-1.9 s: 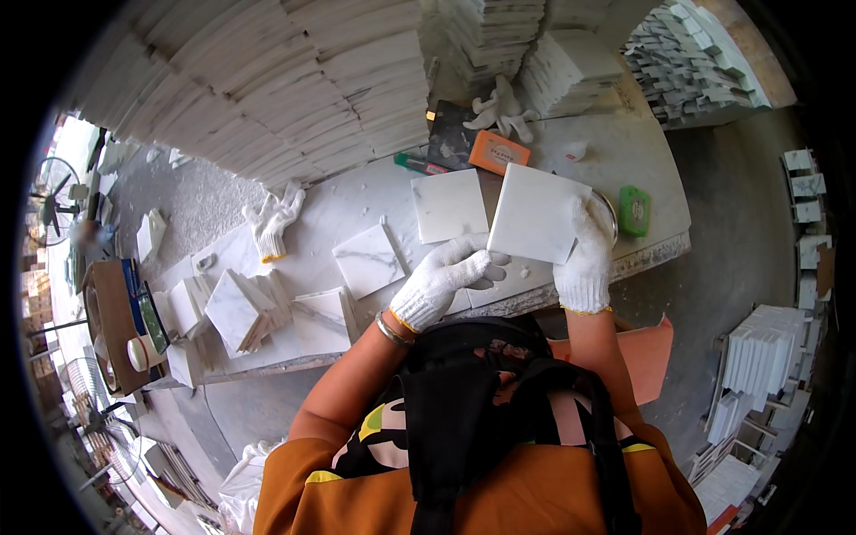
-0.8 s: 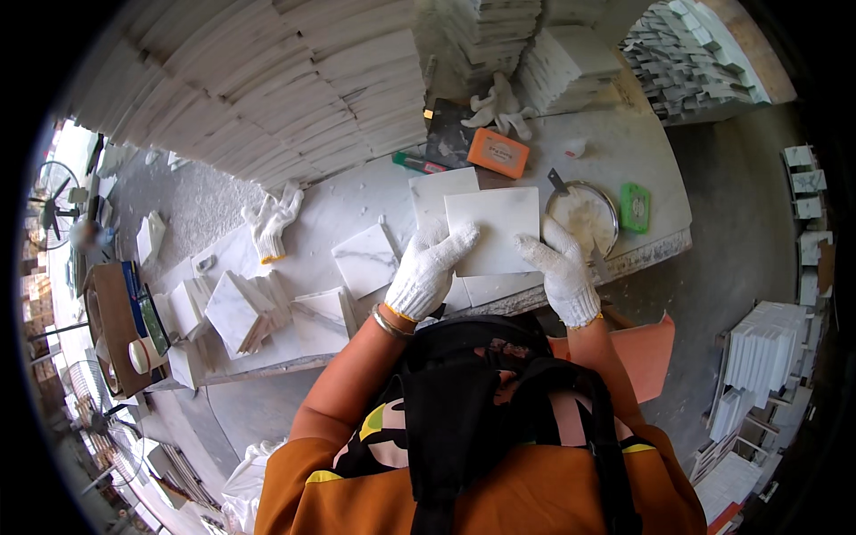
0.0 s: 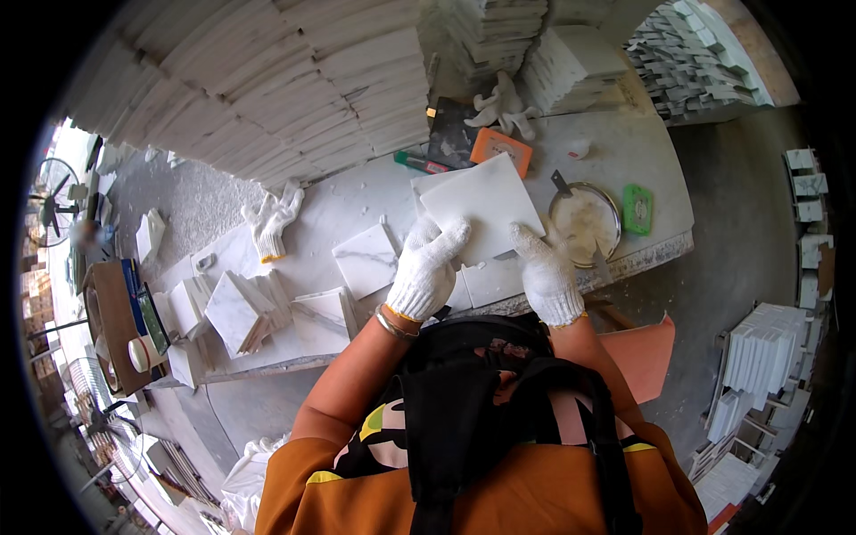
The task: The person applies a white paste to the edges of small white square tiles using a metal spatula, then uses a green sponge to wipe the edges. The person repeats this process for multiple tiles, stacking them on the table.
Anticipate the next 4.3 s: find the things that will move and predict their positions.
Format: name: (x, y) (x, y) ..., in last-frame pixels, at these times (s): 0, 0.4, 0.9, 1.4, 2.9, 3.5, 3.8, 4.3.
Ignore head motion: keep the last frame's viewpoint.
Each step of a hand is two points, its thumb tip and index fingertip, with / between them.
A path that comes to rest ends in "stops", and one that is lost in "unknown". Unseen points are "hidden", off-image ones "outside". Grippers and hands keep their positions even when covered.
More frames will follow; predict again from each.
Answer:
white square marble tile: (483, 210) (492, 208) (496, 228) (512, 226) (492, 214) (496, 214) (495, 215) (487, 231)
left hand: (462, 222)/(469, 201) (447, 204)/(462, 195) (438, 185)/(470, 192) (450, 218)/(463, 214) (408, 191)/(464, 192) (396, 194)/(470, 196) (402, 195)/(473, 195) (458, 226)/(471, 216)
right hand: (511, 226)/(504, 209) (529, 223)/(518, 210) (528, 233)/(517, 219) (544, 221)/(531, 212) (537, 219)/(517, 214) (543, 218)/(520, 213) (544, 217)/(520, 212) (520, 256)/(502, 240)

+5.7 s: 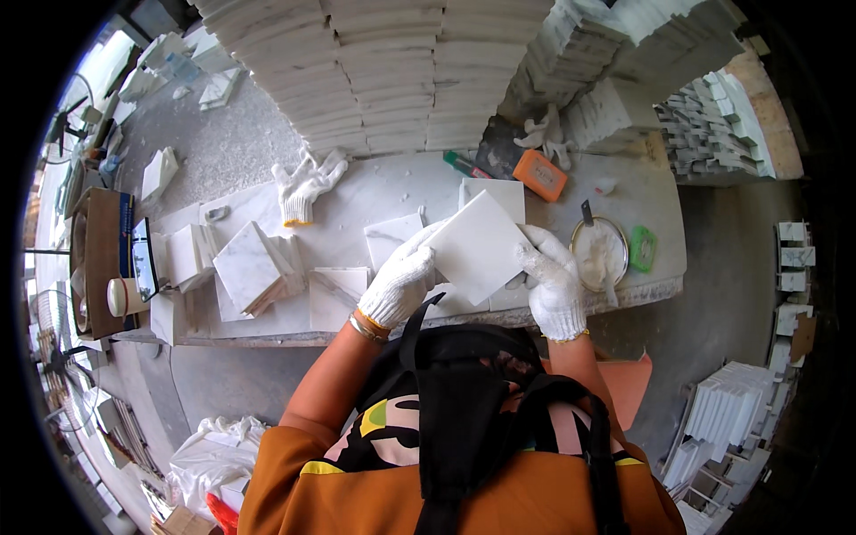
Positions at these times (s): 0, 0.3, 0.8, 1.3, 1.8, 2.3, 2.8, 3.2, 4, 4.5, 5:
white square marble tile: (479, 247) (484, 247) (531, 259) (547, 257) (560, 274) (556, 272) (557, 271) stops
flat metal spatula blade: (610, 289) (610, 289) (610, 289) (610, 289) (603, 281) (607, 262) (604, 257) (610, 259) (610, 257) (596, 256) (608, 260)
left hand: (431, 246)/(461, 224) (472, 256)/(473, 228) (529, 268)/(522, 241) (542, 252)/(539, 237) (559, 267)/(556, 255) (560, 261)/(561, 256) (562, 260)/(561, 256) (569, 261)/(567, 257) stops
right hand: (521, 247)/(508, 231) (524, 254)/(512, 235) (570, 273)/(559, 258) (608, 287)/(618, 278) (596, 290)/(602, 277) (612, 271)/(611, 262) (611, 269)/(605, 260) (617, 273)/(611, 262) (616, 270)/(615, 260) (603, 268)/(599, 258) (614, 272)/(609, 260)

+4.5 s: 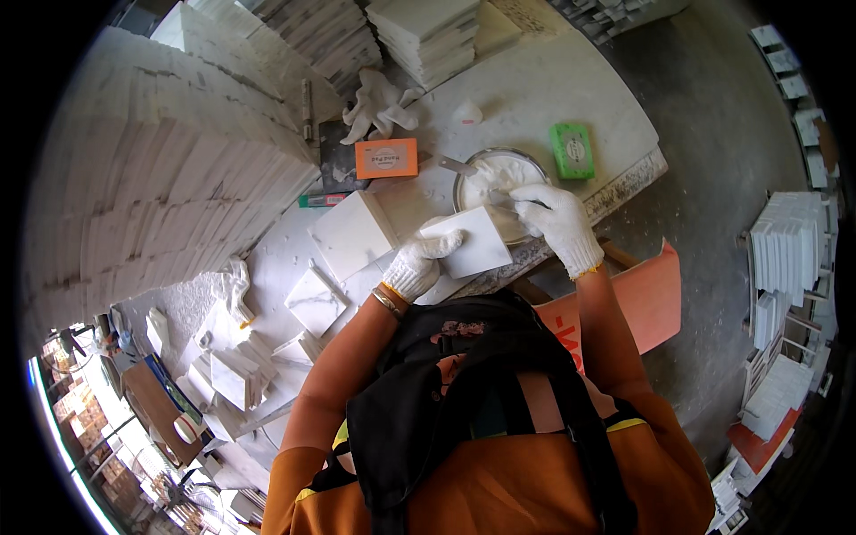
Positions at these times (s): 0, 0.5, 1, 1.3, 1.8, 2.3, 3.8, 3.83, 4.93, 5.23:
flat metal spatula blade: (506, 199) (509, 206) (512, 199) (536, 188) (538, 204) stops
small white glue bottle: (468, 112) (468, 112) (468, 112) (468, 112) (468, 112) (495, 129) (510, 219) (510, 219) (489, 112) (479, 117)
right hand: (524, 206)/(518, 195) (529, 213)/(520, 199) (535, 205)/(529, 190) (551, 194)/(546, 185) (489, 126)/(493, 95) (495, 131)/(499, 120) (527, 231)/(522, 210) (527, 231)/(521, 209) (489, 126)/(498, 108) (481, 130)/(480, 114)

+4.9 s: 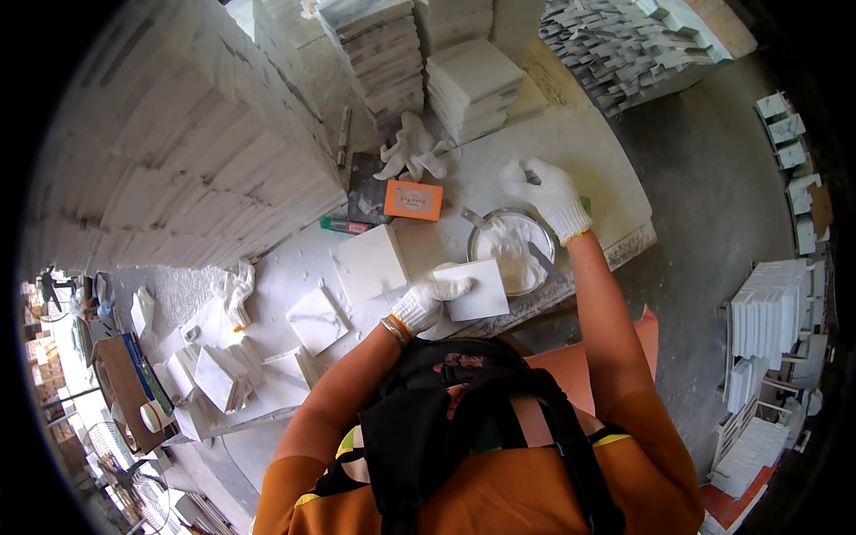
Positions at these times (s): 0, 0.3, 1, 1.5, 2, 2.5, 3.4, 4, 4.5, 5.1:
white square marble tile: (472, 290) (472, 292) (469, 290) (456, 285) (447, 282) (453, 285) (469, 287) stops
flat metal spatula blade: (542, 259) (542, 259) (543, 261) (543, 247) (536, 253) (540, 264) (543, 269) (526, 272) (527, 267) (539, 252)
left hand: (471, 284)/(479, 271) (470, 285)/(482, 270) (466, 286)/(477, 269) (451, 278)/(457, 264) (441, 275)/(449, 264) (446, 280)/(450, 266) (459, 284)/(463, 268) (468, 283)/(472, 267) stops
right hand: (508, 187)/(518, 172) (498, 189)/(499, 174) (542, 274)/(550, 253) (545, 251)/(541, 249) (541, 255)/(532, 248) (536, 267)/(531, 256) (544, 276)/(542, 266) (540, 275)/(536, 264) (543, 272)/(539, 261) (551, 256)/(546, 247)

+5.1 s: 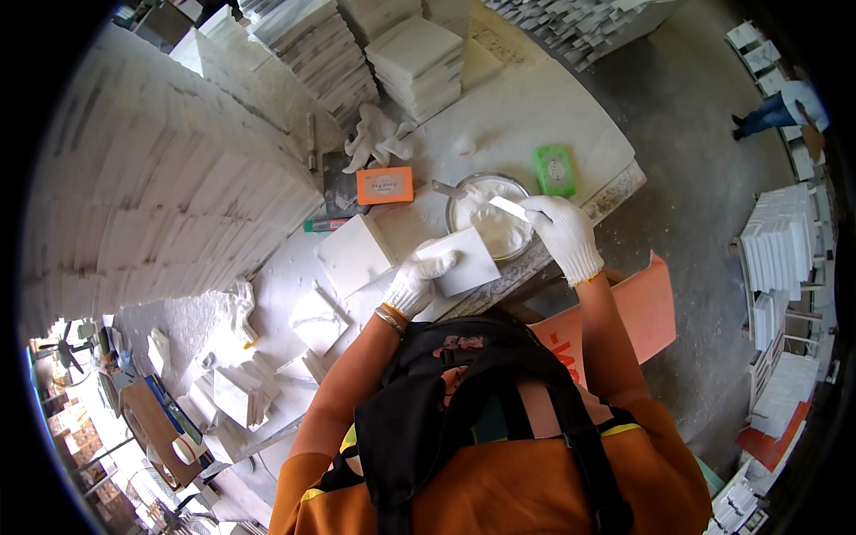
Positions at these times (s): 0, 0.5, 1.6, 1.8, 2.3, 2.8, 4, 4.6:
flat metal spatula blade: (511, 207) (505, 218) (515, 212) (523, 233) stops
small white glue bottle: (464, 144) (464, 144) (464, 144) (464, 144) (453, 147) (488, 146) (499, 234) (497, 235)
left hand: (454, 258)/(459, 239) (454, 258)/(462, 240) (445, 265)/(455, 243) (447, 264)/(461, 240) (464, 245)/(477, 232) (455, 255)/(470, 240) (457, 256)/(461, 238) (456, 254)/(460, 238)
right hand: (534, 212)/(528, 205) (530, 224)/(523, 214) (506, 213)/(509, 206) (478, 163)/(483, 133) (451, 165)/(447, 136) (472, 158)/(474, 146) (514, 247)/(515, 222) (514, 246)/(513, 224)

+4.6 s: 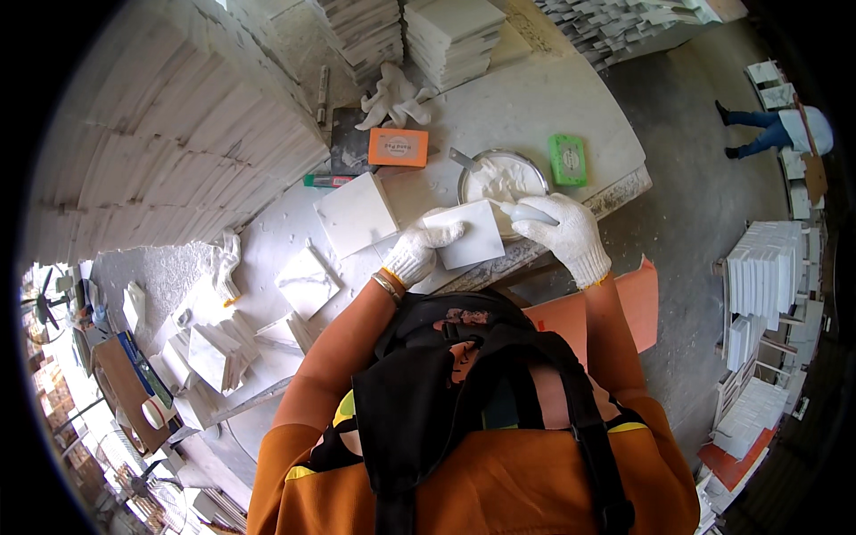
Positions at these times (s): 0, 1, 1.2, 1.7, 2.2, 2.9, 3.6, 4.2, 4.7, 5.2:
white square marble tile: (465, 234) (462, 236) (465, 238) (458, 235) (460, 237) (457, 235) (460, 231) (460, 227) (476, 190) (350, 216)
flat metal spatula blade: (534, 214) (534, 214) (534, 214) (534, 214) (551, 213) (539, 215) (531, 195) (551, 190) (557, 217) (546, 217)
small white glue bottle: (514, 211) (539, 193) (537, 139) (490, 126) stops
left hand: (463, 227)/(466, 212) (460, 231)/(466, 215) (460, 230)/(470, 217) (465, 225)/(474, 213) (457, 230)/(468, 215) (453, 226)/(458, 212) (455, 221)/(457, 208) (461, 214)/(458, 204) (494, 194)/(484, 171) (343, 204)/(345, 199)
right hand: (523, 226)/(525, 204) (534, 198)/(539, 176) (525, 153)/(533, 141) (479, 136)/(480, 124) (535, 201)/(542, 194) (521, 218)/(524, 202) (537, 204)/(531, 198) (551, 201)/(546, 190) (539, 217)/(536, 209) (535, 218)/(533, 208)

